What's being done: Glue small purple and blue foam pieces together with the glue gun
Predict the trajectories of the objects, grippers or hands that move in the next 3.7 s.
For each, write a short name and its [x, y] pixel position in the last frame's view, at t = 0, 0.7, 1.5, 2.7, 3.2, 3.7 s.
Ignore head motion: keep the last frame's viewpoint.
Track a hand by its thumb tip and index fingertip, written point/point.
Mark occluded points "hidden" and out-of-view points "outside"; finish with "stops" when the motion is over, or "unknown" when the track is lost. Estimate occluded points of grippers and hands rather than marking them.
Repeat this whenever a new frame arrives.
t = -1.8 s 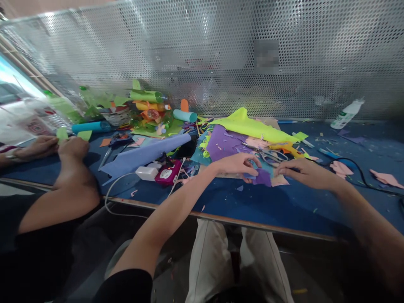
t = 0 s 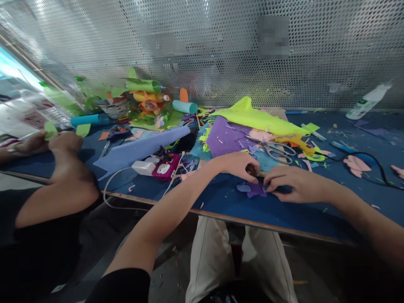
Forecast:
yellow glue gun: [294, 142] [294, 142] [326, 130] hidden [281, 176] [277, 180]
left hand: [257, 184]/[255, 179] [269, 190]/[266, 182] [271, 185]/[268, 182] [250, 191]/[249, 182] [241, 190]/[241, 186] [243, 186]/[240, 184]
right hand: [275, 196]/[269, 196] [313, 154]/[314, 139] [309, 144]/[311, 145] unknown

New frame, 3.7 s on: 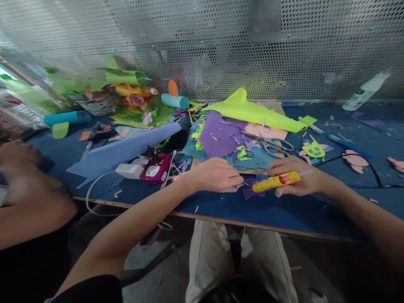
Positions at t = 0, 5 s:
yellow glue gun: [278, 181] [304, 158]
left hand: [240, 187]/[237, 184] [255, 171]/[254, 169]
right hand: [275, 197]/[276, 185] [313, 165]/[289, 160]

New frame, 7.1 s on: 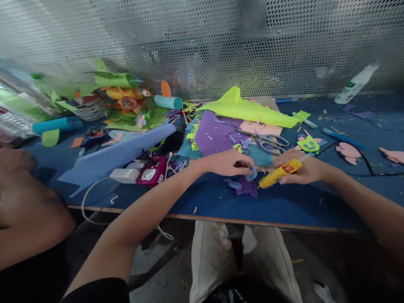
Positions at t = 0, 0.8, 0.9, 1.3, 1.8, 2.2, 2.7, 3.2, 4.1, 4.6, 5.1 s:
yellow glue gun: [281, 173] [282, 172] [282, 172] [281, 171] [284, 172] [299, 130] [291, 139] [289, 142] [285, 150] stops
small light blue foam piece: [252, 174] [252, 174] [252, 174] [252, 174] [252, 174] [260, 175] [263, 188] [261, 188] [260, 188] stops
left hand: [255, 174]/[254, 177] [254, 174]/[251, 177] [254, 174]/[251, 177] [255, 174]/[251, 177] [254, 174]/[250, 176] [260, 174]/[261, 175] [266, 184]/[264, 186] [266, 186]/[259, 184] [246, 179]/[240, 175] [243, 180]/[241, 178] [243, 180]/[242, 178]
right hand: [277, 184]/[284, 177] [277, 184]/[284, 175] [276, 184]/[284, 175] [276, 184]/[286, 176] [289, 180]/[281, 176] [289, 140]/[292, 135] [283, 146]/[288, 142] [280, 150]/[288, 145] [276, 179]/[275, 170] [264, 195]/[261, 190] [263, 196]/[257, 191]

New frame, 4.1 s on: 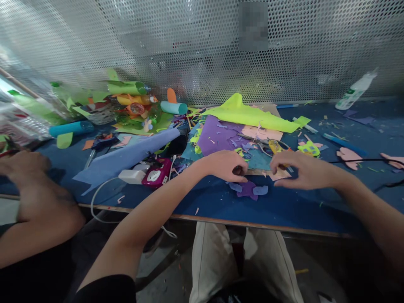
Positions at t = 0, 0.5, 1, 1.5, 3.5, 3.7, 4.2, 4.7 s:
small purple foam cutout: [247, 189] [246, 189] [246, 190] [246, 189] [261, 151] [262, 152] [265, 149] [257, 157]
small light blue foam piece: [235, 187] [235, 187] [235, 187] [236, 187] [250, 150] [249, 153] [245, 159] [241, 166]
small light blue foam piece: [260, 190] [257, 192] [258, 191] [260, 191] [273, 148] [271, 149] [271, 156] [270, 164]
left hand: [246, 181]/[241, 178] [244, 183]/[242, 180] [244, 183]/[243, 181] [241, 177]/[246, 180] [253, 149]/[244, 156] [253, 151]/[245, 155] [246, 140]/[243, 142] [242, 148]/[250, 157]
right hand: [276, 182]/[275, 173] [264, 197]/[261, 192] [263, 198]/[258, 193] [263, 199]/[251, 187] [283, 139]/[273, 149] [274, 148]/[269, 147] [276, 146]/[276, 147] [267, 166]/[265, 165]

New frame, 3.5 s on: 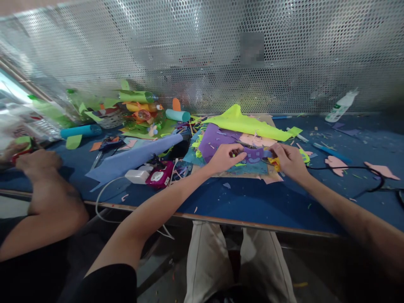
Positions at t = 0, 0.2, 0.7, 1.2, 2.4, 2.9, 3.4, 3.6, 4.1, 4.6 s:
small purple foam cutout: [254, 155] [254, 156] [258, 153] [250, 169] [242, 147] stops
small light blue foam piece: [246, 155] [244, 157] [241, 164] [237, 170] hidden hidden hidden hidden hidden [231, 151]
small light blue foam piece: [266, 154] [264, 155] [264, 161] [263, 167] [254, 144] [258, 145] [256, 144] [256, 145] hidden hidden
left hand: [248, 154]/[240, 160] [248, 155]/[242, 160] [242, 146]/[240, 148] [238, 152]/[245, 161] [204, 113]/[218, 125] [243, 147]/[240, 144] [242, 145]/[239, 145] [241, 143]/[239, 147] [243, 151]/[241, 148] [247, 154]/[243, 147]
right hand: [275, 146]/[267, 155] [267, 153]/[263, 153] [269, 152]/[270, 153] [261, 169]/[259, 168] [249, 147]/[248, 147] [254, 147]/[252, 148] stops

